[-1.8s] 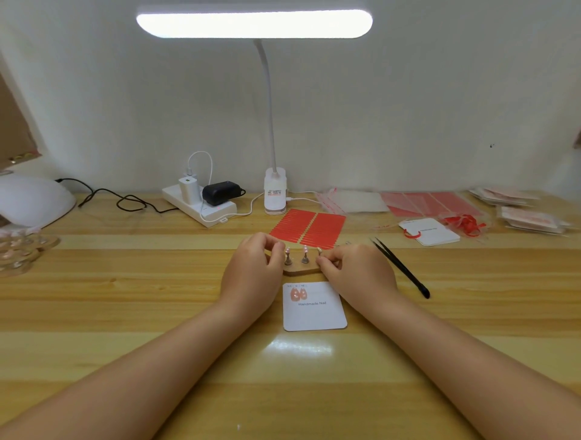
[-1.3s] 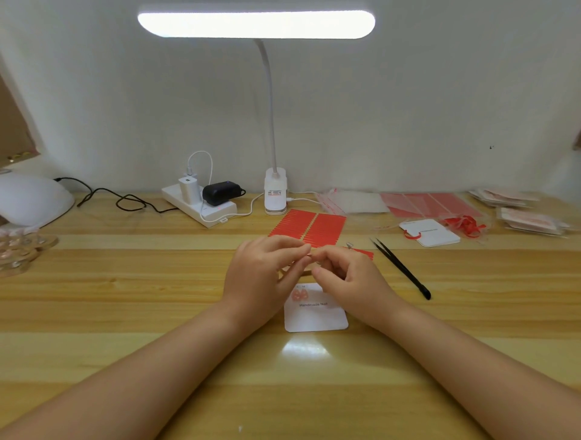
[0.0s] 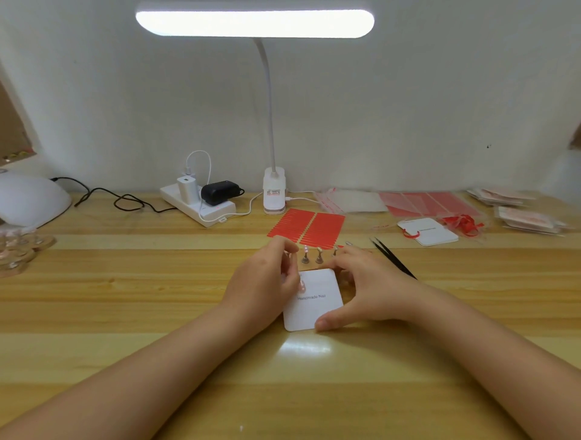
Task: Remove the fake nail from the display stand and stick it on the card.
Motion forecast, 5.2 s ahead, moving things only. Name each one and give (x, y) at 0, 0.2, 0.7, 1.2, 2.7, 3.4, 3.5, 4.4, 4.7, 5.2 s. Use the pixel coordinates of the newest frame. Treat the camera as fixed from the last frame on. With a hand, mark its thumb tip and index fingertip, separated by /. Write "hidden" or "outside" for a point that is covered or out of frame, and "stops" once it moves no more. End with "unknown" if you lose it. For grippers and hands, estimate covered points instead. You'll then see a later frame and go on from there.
white nail card: (312, 299) (310, 289) (327, 232) (321, 232) (317, 234) (316, 238) (316, 238) (323, 277) stops
pink fake nail: hidden hidden (283, 199) (314, 209) (317, 218) (313, 219) (315, 219) (320, 260) (323, 266) (320, 265)
left hand: (299, 255)/(299, 246) (297, 255)/(295, 237) (287, 206)/(283, 192) (304, 207)/(311, 192) (309, 219)/(309, 208) (307, 217)/(304, 212) (310, 220)/(307, 212) (315, 258)/(321, 261) (317, 264)/(323, 270) (315, 262)/(321, 269)
right hand: (313, 329)/(310, 271) (309, 316)/(313, 272) (329, 230)/(328, 210) (321, 227)/(314, 207) (314, 230)/(308, 208) (310, 234)/(306, 210) (312, 231)/(306, 210) (321, 262)/(317, 261) stops

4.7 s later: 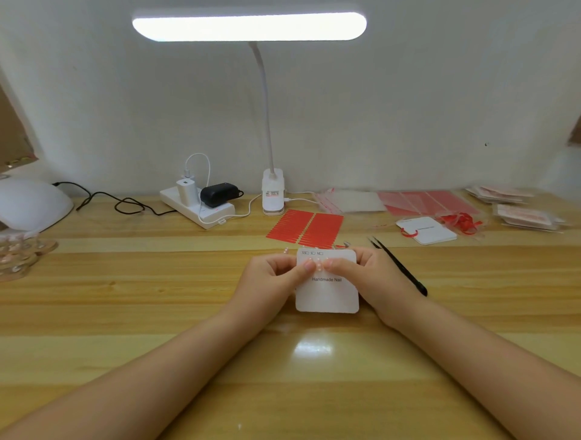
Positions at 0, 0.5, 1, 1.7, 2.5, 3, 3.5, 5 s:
white nail card: (327, 281) (324, 280) (319, 282) (324, 284) (315, 294) (309, 302) stops
wooden nail display stand: (304, 269) (304, 269) (304, 269) (304, 269) (304, 269) (304, 269) (316, 263) (310, 266)
pink fake nail: (320, 266) (317, 265) (315, 266) hidden hidden (310, 290) stops
left hand: (314, 264)/(321, 270) (312, 262)/(318, 269) (309, 260)/(316, 262) (320, 266)/(320, 260) (302, 273)/(301, 265) (293, 259)/(282, 255) (305, 263)/(291, 224) (313, 263)/(308, 257)
right hand: (320, 263)/(315, 259) (321, 261)/(314, 259) (317, 263)/(308, 259) (316, 262)/(312, 260) (308, 275)/(323, 264) (314, 270)/(322, 270) (321, 259)/(322, 267) (313, 264)/(313, 260)

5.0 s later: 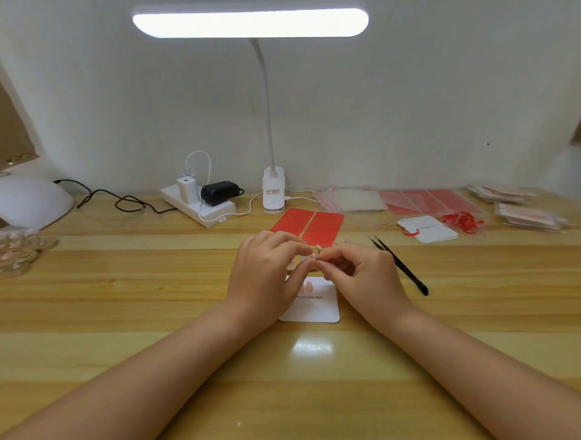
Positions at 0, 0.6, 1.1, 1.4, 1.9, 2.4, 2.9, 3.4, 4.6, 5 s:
metal nail holder peg: (316, 257) (310, 257) (321, 247) (326, 244) (311, 257) stops
pink fake nail: (311, 256) hidden hidden hidden hidden (304, 245) (315, 254) (312, 250) hidden hidden
left hand: (313, 261)/(308, 255) (297, 241)/(303, 247) (284, 232)/(294, 233) (278, 232)/(286, 237) (281, 243)/(289, 251) (303, 245)/(310, 243) (313, 253)/(320, 250) (315, 259)/(312, 247) (298, 251)/(294, 246) (298, 254)/(294, 246)
right hand: (314, 262)/(313, 258) (314, 259)/(311, 257) (321, 254)/(320, 254) (323, 251)/(323, 253) (310, 254)/(309, 257) (304, 252)/(302, 254) (316, 250)/(312, 263) (309, 248)/(303, 259) (314, 329)/(312, 272) (315, 327)/(314, 272)

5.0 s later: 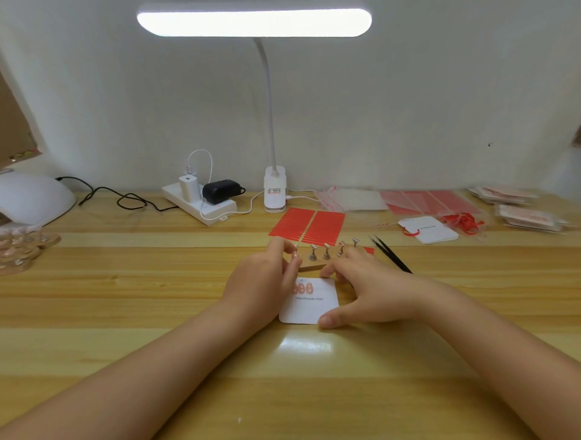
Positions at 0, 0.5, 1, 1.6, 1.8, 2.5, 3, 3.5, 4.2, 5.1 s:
white nail card: (309, 300) (302, 287) (303, 243) (302, 241) (301, 240) (303, 243) (309, 239) (303, 245) (303, 246) (313, 245)
pink fake nail: (310, 289) (300, 271) (304, 228) hidden hidden hidden hidden hidden hidden (313, 230)
pink fake nail: hidden hidden (276, 189) (311, 217) (312, 217) (314, 222) (321, 222) (316, 226) (315, 227) (324, 230)
left hand: (299, 253)/(295, 245) (292, 237)/(287, 226) (278, 192)/(276, 181) (303, 218)/(305, 203) (304, 217)/(306, 205) (306, 223)/(309, 213) (304, 223)/(307, 210) (304, 223)/(307, 222) (302, 223)/(306, 222) (304, 228)/(302, 210)
right hand: (316, 325)/(315, 271) (305, 316)/(310, 270) (312, 247)/(305, 230) (305, 241)/(298, 225) (304, 245)/(296, 225) (307, 248)/(297, 228) (314, 245)/(305, 226) (310, 250)/(301, 231) (309, 250)/(298, 229) (318, 248)/(312, 234)

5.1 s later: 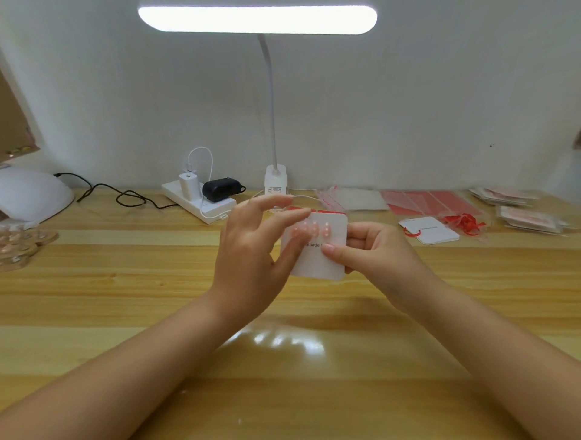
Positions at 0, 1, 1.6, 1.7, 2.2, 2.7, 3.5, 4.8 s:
white nail card: (315, 245) (307, 252) (318, 272) (320, 276) (322, 277) (323, 280) (323, 281) (313, 303)
pink fake nail: (315, 230) hidden (318, 258) (321, 261) (322, 263) (322, 265) (322, 266) (319, 291)
pink fake nail: (326, 230) (316, 236) (329, 260) (329, 262) (331, 263) (331, 267) (331, 267) (328, 293)
left hand: (306, 228)/(304, 209) (307, 233)/(310, 230) (301, 246)/(307, 245) (304, 249)/(310, 250) (305, 249)/(312, 250) (308, 252)/(315, 249) (308, 254)/(315, 250) (296, 251)/(287, 239)
right hand: (320, 248)/(313, 233) (316, 248)/(305, 234) (325, 259)/(313, 257) (321, 260)/(313, 258) (324, 251)/(313, 260) (327, 263)/(315, 261) (328, 260)/(314, 259) (335, 253)/(349, 264)

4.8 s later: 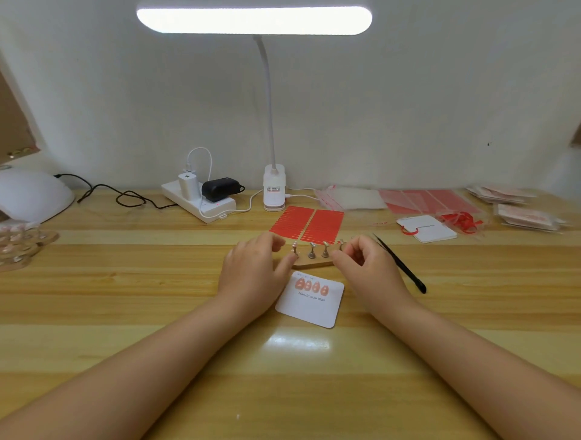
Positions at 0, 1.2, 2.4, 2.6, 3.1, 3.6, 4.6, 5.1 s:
white nail card: (310, 298) (310, 298) (310, 298) (310, 298) (310, 298) (310, 298) (308, 303) (291, 280)
wooden nail display stand: (322, 259) (314, 258) (308, 259) (308, 259) (328, 264) (323, 269) (332, 252) (332, 252)
metal nail holder peg: (294, 250) (324, 247) (310, 258) (317, 251) (306, 261) (306, 259) (306, 259) hidden
pink fake nail: (316, 288) (316, 288) (316, 288) (316, 288) (316, 288) (316, 288) (316, 288) (292, 266)
pink fake nail: (325, 290) (325, 290) (325, 290) (325, 290) (325, 290) (325, 290) (325, 290) (301, 266)
pink fake nail: (294, 244) (326, 242) hidden hidden hidden hidden hidden hidden
left hand: (294, 249)/(285, 238) (299, 256)/(293, 226) (290, 233)/(297, 239) (286, 237)/(293, 245) (297, 250)/(303, 258) (295, 244)/(301, 252) (294, 251)/(294, 259) (271, 227)/(275, 232)
right hand: (332, 252)/(346, 262) (318, 253)/(316, 256) (316, 261)/(310, 260) (316, 257)/(315, 256) (305, 261)/(304, 264) (326, 264)/(342, 283) (308, 332)/(310, 273) (302, 283)/(297, 266)

